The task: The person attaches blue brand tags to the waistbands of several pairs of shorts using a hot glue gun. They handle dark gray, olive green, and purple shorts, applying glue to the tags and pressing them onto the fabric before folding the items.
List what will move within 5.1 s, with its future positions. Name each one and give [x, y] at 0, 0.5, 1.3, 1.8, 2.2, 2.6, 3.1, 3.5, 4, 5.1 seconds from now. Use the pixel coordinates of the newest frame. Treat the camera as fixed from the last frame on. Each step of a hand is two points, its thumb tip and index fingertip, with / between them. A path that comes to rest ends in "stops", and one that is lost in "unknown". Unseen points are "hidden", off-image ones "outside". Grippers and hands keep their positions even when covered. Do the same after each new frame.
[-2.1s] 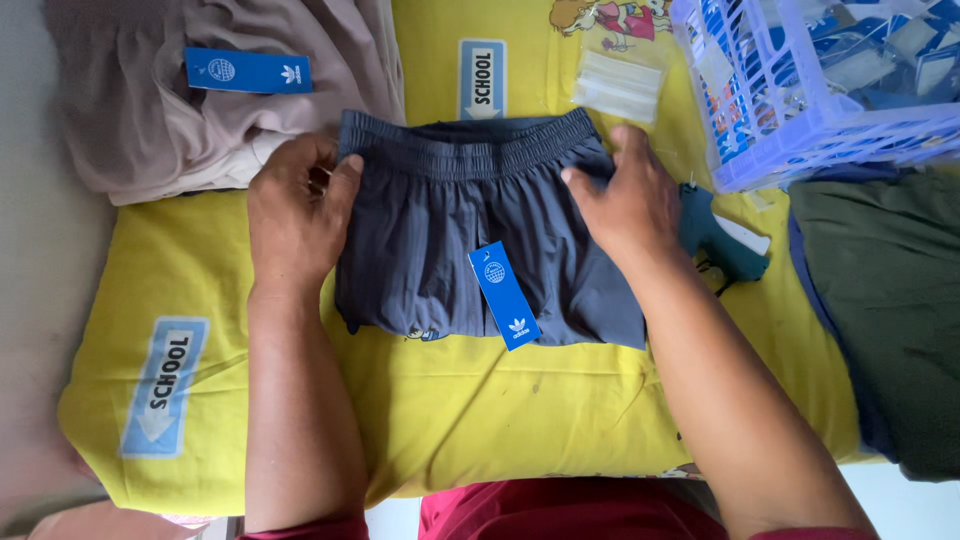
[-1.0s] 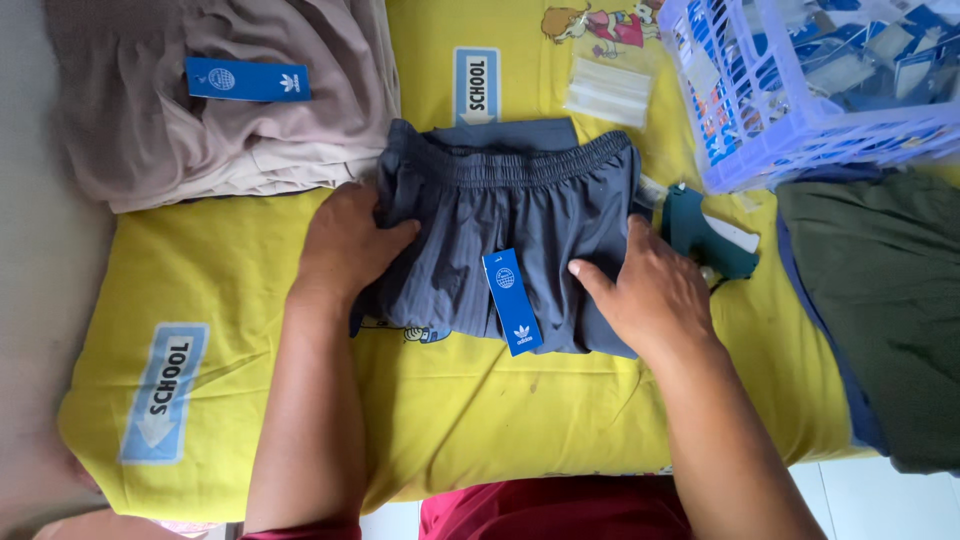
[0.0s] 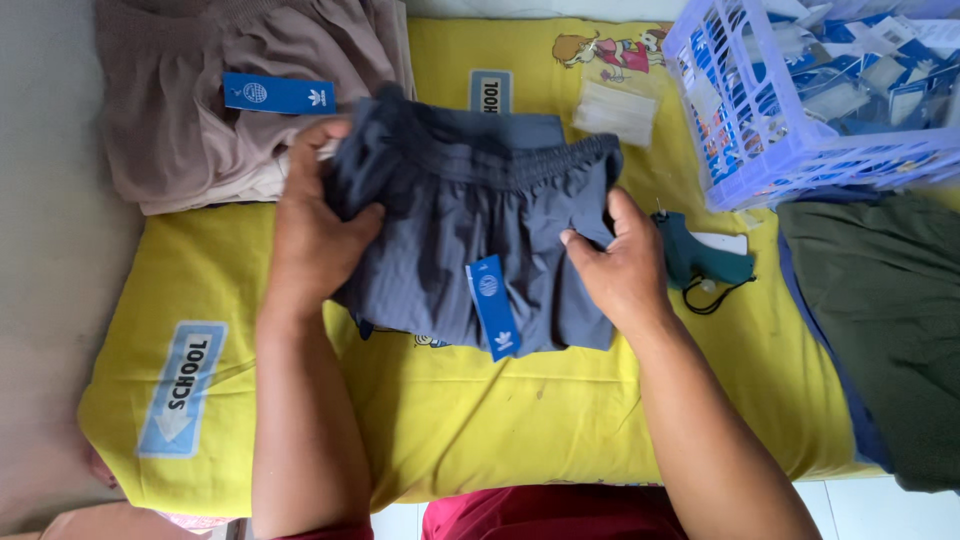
dark gray shorts with blue tag: [477, 233] [463, 238] [466, 226] [321, 106] [301, 83] [304, 73] [303, 77] [302, 87] [305, 85] [279, 85]
left hand: [373, 202]/[340, 113] [372, 229]/[335, 160] [348, 225]/[387, 175] [100, 98]/[100, 14] [118, 66]/[118, 6] [116, 36]/outside [118, 33]/outside [231, 46]/[193, 2] [235, 50]/[198, 6] [423, 270]/[377, 208]
right hand: [571, 237]/[582, 208] [519, 223]/[548, 193] [531, 209]/[505, 174] [392, 62]/outside [347, 26]/outside [347, 9]/outside outside [236, 59]/outside [244, 58]/outside [399, 232]/[397, 166]

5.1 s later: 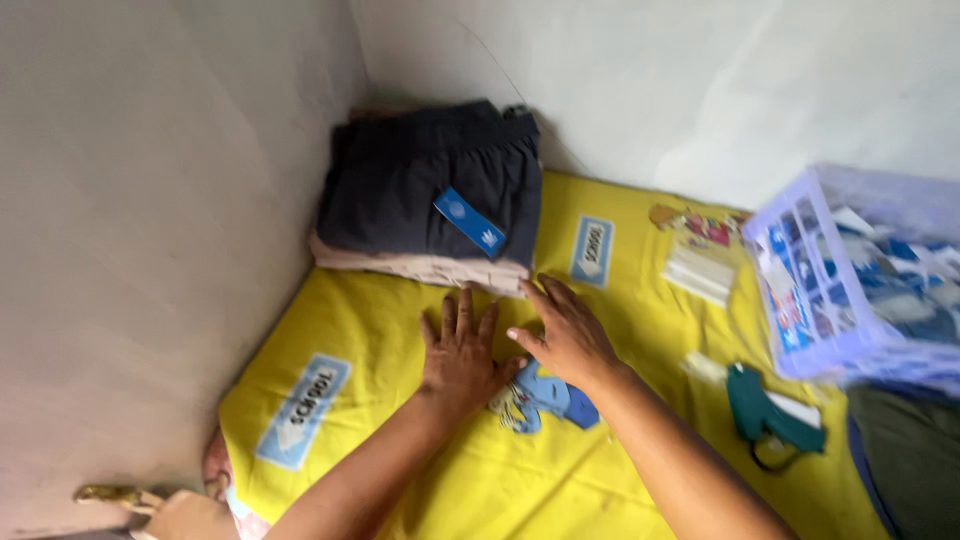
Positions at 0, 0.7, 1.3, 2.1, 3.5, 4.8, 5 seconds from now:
olive green shorts: [912, 465] [912, 465] [912, 465] outside outside outside [884, 455]
left hand: [521, 365]/[494, 306] [579, 368]/[562, 375] [653, 437]/[660, 410] [790, 519]/[777, 482] [881, 454]/outside [806, 462]/[849, 448] [687, 416]/[720, 397]
right hand: [511, 329]/[521, 278] [634, 438]/[655, 447] [735, 489]/[750, 498] [899, 513]/[929, 498] outside/[914, 495] outside [892, 458]/[915, 432]

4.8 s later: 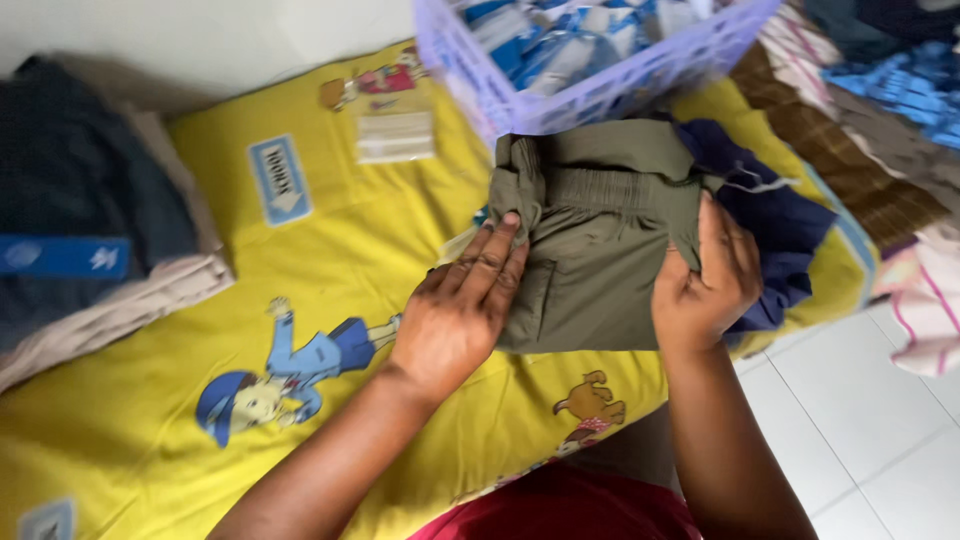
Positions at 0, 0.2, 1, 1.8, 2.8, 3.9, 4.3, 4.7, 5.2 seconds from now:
olive green shorts: [593, 240] [473, 265] [306, 295] [317, 290] [315, 266] stops
purple shorts: [765, 218] [765, 218] [765, 218] [765, 218] [704, 226] [719, 234] [724, 221] stops
left hand: [503, 278]/[525, 242] [381, 313]/[398, 273] [228, 352]/[235, 311] [255, 353]/[245, 307] [631, 223]/[673, 227] [676, 194]/[694, 201] [741, 111]/[759, 94] [726, 165]/[741, 148] [716, 207]/[704, 172]
right hand: [676, 216]/[706, 192] [561, 225]/[563, 190] [355, 251]/[336, 194] [390, 274]/[378, 242] [713, 289]/[698, 246] [814, 240]/[829, 239] [863, 235]/[876, 234] [826, 221]/[859, 206] [733, 294]/[753, 271]

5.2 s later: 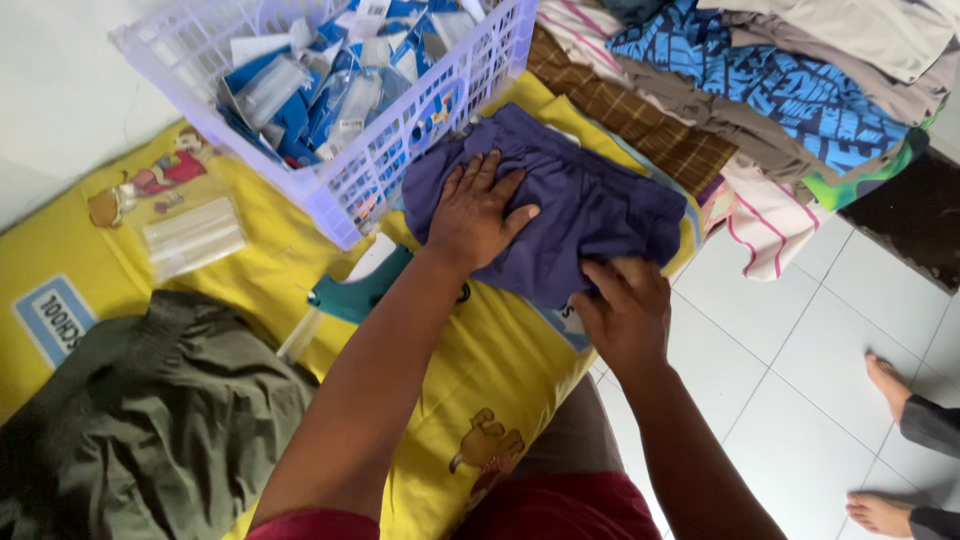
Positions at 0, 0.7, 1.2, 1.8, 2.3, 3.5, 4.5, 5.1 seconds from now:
olive green shorts: [158, 420] [158, 420] [158, 420] [133, 459] [124, 472] [118, 478] [132, 459] [125, 464]
left hand: [538, 209]/[521, 174] [528, 189]/[525, 147] [526, 206]/[517, 158] [131, 389]/[127, 383] [108, 464]/[96, 443] [94, 497]/[78, 466] [102, 470]/[65, 450] [101, 469]/[63, 455]
right hand: [574, 292]/[584, 264] [535, 234]/[554, 178] [518, 242]/[549, 187] [300, 351]/[271, 332] [190, 450]/[158, 415] [186, 450]/[155, 416] [141, 457]/[123, 454] [99, 511]/[115, 498]

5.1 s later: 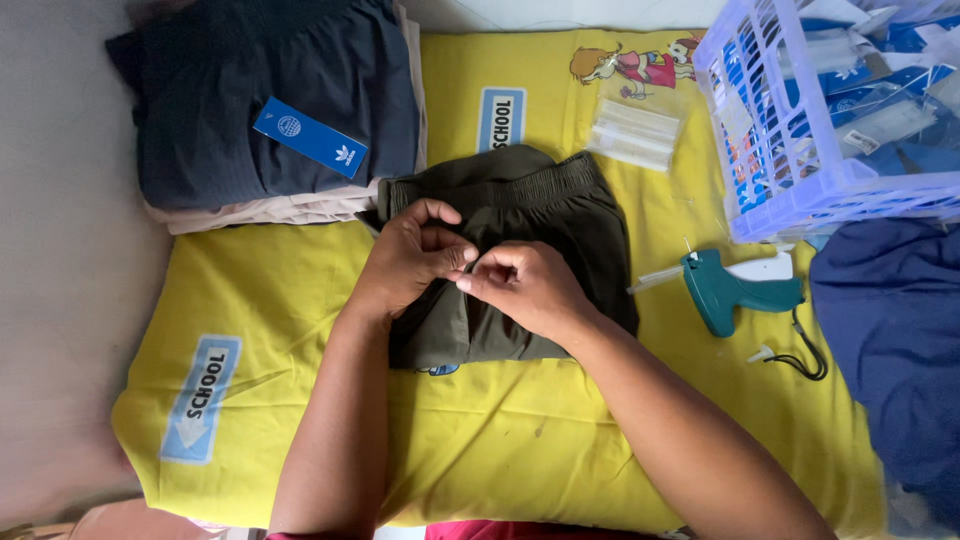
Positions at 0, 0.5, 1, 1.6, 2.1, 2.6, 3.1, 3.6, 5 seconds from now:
left hand: [473, 252]/[455, 221] [463, 273]/[450, 223] [462, 265]/[449, 223] [475, 246]/[480, 244] [487, 244]/[487, 242] [492, 241]/[486, 242] [490, 265]/[467, 239] [479, 253]/[466, 224] [475, 246]/[454, 206]
right hand: [466, 281]/[472, 280] [488, 276]/[488, 257] [500, 252]/[493, 243] [503, 265]/[500, 246] [508, 276]/[502, 260] [515, 270]/[506, 253] [519, 269]/[511, 253] [521, 267]/[514, 247] [497, 259]/[483, 224]

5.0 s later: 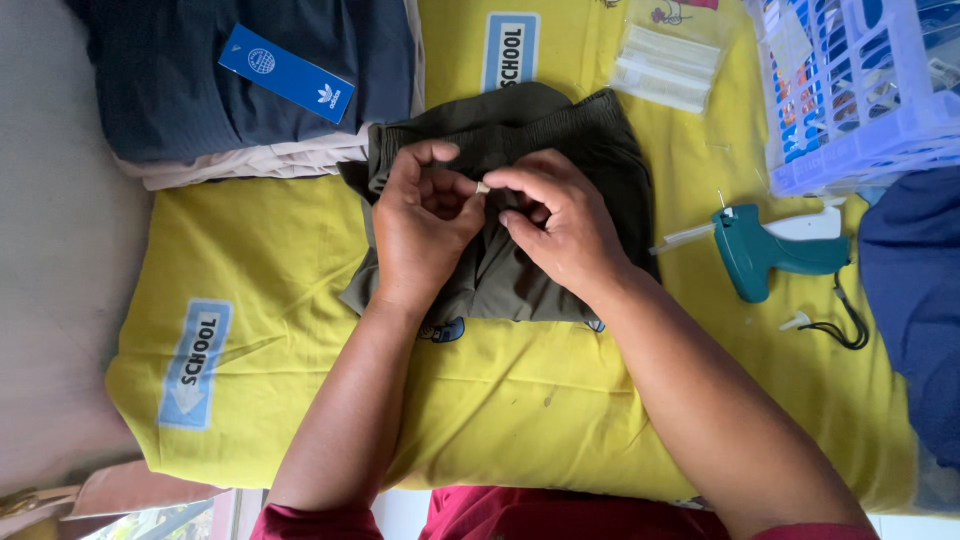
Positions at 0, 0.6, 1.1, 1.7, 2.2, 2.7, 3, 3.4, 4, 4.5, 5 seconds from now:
olive green shorts: [502, 207] [501, 210] [500, 216] [504, 217] [536, 192] [533, 174] stops
blue brand tag: hidden hidden hidden hidden hidden hidden hidden hidden outside outside [848, 29]
left hand: [478, 199]/[453, 153] [482, 197]/[460, 158] [483, 201]/[465, 154] [490, 202]/[488, 169] [530, 184]/[541, 186] [513, 213]/[532, 195] [514, 195]/[536, 200] [529, 211]/[554, 199] [533, 215]/[559, 200] stops
right hand: [502, 214]/[486, 173] [505, 215]/[497, 192] [520, 221]/[511, 196] outside outside [950, 21]/outside [946, 19]/outside outside [858, 1]/outside outside [857, 33]/[858, 2]

